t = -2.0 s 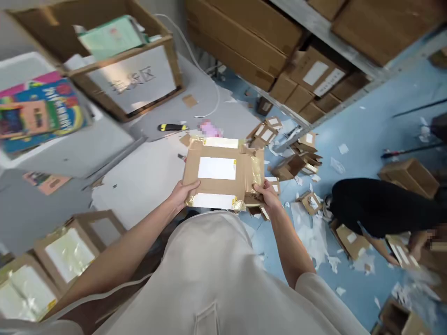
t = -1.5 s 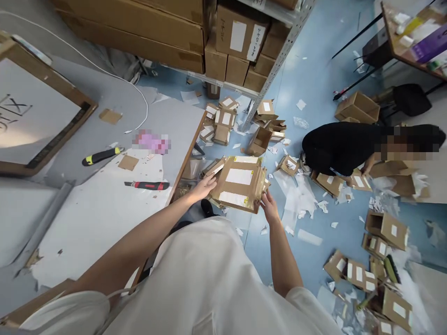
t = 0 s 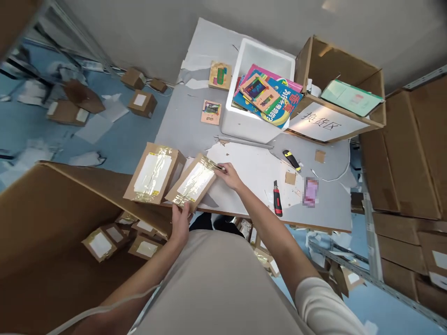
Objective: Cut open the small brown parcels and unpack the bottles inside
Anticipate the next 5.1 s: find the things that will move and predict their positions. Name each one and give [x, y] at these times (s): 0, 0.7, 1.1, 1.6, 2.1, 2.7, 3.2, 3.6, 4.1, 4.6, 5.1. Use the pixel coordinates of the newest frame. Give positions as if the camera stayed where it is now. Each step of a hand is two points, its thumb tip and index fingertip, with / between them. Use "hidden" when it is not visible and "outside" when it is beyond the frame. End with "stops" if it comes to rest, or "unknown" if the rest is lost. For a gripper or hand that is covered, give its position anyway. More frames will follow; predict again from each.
small brown taped parcel with white labels: [195, 182] [251, 188] [248, 187] [249, 187] [248, 187] [252, 194] [252, 189] [250, 188] [248, 193] [246, 191] [247, 189]
left hand: [187, 201]/[183, 196] [238, 194]/[231, 177] unknown
right hand: [215, 173]/[217, 165] [267, 206]/[272, 203] [263, 210]/[269, 196] [270, 193]/[270, 199] [266, 209]/[268, 196] [275, 198]/[271, 199] unknown

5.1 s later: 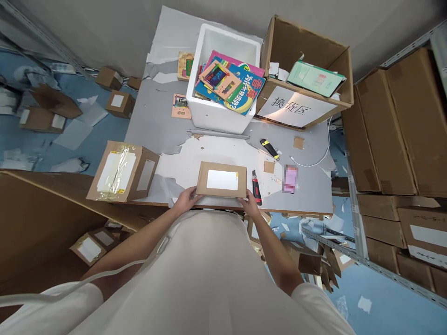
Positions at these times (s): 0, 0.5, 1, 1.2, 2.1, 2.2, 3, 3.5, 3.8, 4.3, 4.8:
small brown taped parcel with white labels: [222, 181] [224, 173] stops
red and black utility knife: [256, 189] [256, 189] [259, 183] [266, 172] [211, 166] [212, 166] [268, 182] [253, 183] [246, 179] [242, 188] [258, 195]
left hand: [203, 196]/[201, 188] [209, 178]/[202, 175] [208, 177]/[198, 168] [212, 186]/[212, 176] [207, 185]/[216, 180] [206, 185]/[216, 180] [218, 187]/[221, 175] [225, 188]/[226, 160] stops
right hand: [239, 197]/[240, 188] [249, 174]/[245, 178] [255, 192]/[261, 184] [263, 184]/[267, 171] [231, 176]/[214, 170] [233, 177]/[217, 170] [269, 194]/[264, 178] [253, 194]/[255, 178] [254, 191]/[252, 175] [252, 199]/[250, 183] [253, 196]/[256, 189]

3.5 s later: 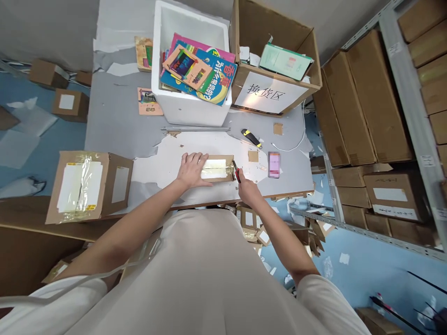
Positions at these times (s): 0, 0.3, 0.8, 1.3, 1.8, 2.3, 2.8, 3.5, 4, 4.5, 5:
red and black utility knife: [237, 174] [231, 172] [229, 181] [245, 185] [233, 164] [240, 189] [245, 174] [243, 168] [239, 167] [231, 165] [225, 159]
left hand: [212, 184]/[209, 155] [213, 184]/[208, 156] [213, 183]/[208, 155] [214, 185]/[206, 154] [199, 179]/[197, 167] [200, 152]/[198, 140] [187, 152]/[186, 150] [207, 181]/[200, 152] stops
right hand: [241, 185]/[241, 169] [242, 182]/[237, 167] [240, 190]/[237, 174] [242, 187]/[244, 179] [228, 163]/[230, 160] [232, 186]/[231, 185] [240, 172]/[238, 171] [242, 179]/[243, 164] [245, 181]/[243, 165] [240, 181]/[239, 165] [242, 176]/[238, 160]

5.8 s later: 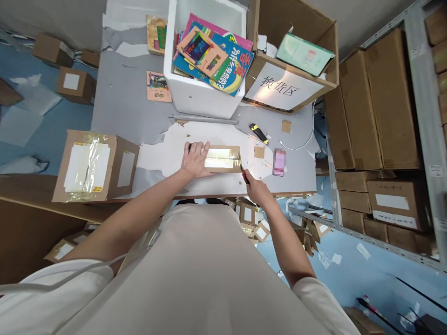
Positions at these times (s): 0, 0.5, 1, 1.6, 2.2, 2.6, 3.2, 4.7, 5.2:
red and black utility knife: [245, 177] [247, 171] [242, 163] [239, 165] [246, 169] [247, 160] [244, 175] [212, 153] [265, 161]
left hand: [215, 173]/[208, 142] [215, 174]/[209, 143] [216, 173]/[209, 143] [216, 173]/[209, 143] [206, 174]/[183, 144] [196, 158]/[194, 162] unknown
right hand: [249, 185]/[245, 169] [252, 181]/[250, 166] [248, 181]/[246, 162] [246, 184]/[243, 166] [241, 172]/[244, 167] [241, 157]/[244, 159] [238, 178]/[240, 171] [223, 157]/[207, 153] [271, 169]/[257, 159]

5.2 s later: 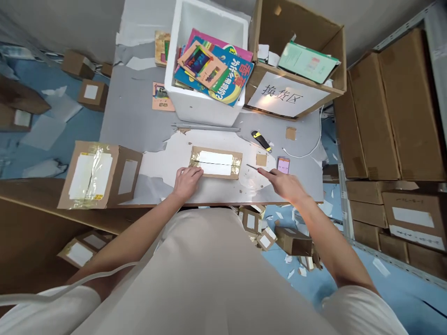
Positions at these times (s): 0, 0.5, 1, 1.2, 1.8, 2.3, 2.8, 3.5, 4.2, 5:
red and black utility knife: [264, 172] [254, 177] [251, 183] [250, 190] [249, 178] [247, 182] [253, 188] [247, 182] [251, 167] [244, 168]
left hand: [202, 178]/[205, 173] [215, 179]/[216, 150] [216, 180]/[216, 151] [215, 181]/[216, 151] [215, 182]/[215, 151] [215, 179]/[215, 152] [219, 179]/[212, 150] [206, 165]/[206, 159] [190, 165]/[188, 165] [214, 178]/[212, 148]
right hand: [270, 180]/[256, 169] [249, 185]/[249, 170] [249, 191]/[247, 176] [250, 198]/[246, 183] [250, 186]/[248, 171] [250, 191]/[246, 175] [250, 192]/[254, 177] [240, 177]/[239, 175] [249, 162]/[248, 163] [244, 184]/[245, 168]

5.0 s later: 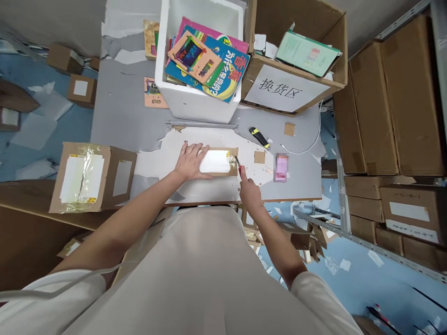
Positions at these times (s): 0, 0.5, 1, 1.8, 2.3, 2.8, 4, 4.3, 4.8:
red and black utility knife: [241, 169] [236, 170] [257, 185] [248, 194] [248, 194] [248, 194] [248, 194] hidden hidden
left hand: [211, 178]/[208, 147] [213, 178]/[208, 145] [212, 177]/[207, 148] [208, 194]/[207, 173] [201, 185]/[199, 161] [193, 176]/[194, 144] [198, 184]/[188, 149] stops
right hand: [242, 183]/[243, 166] [243, 189]/[242, 168] [254, 191]/[262, 177] [217, 160]/[210, 152] [221, 144]/[216, 137] [220, 184]/[216, 181] [212, 166]/[206, 162] [197, 166]/[190, 158] [199, 168]/[189, 156]

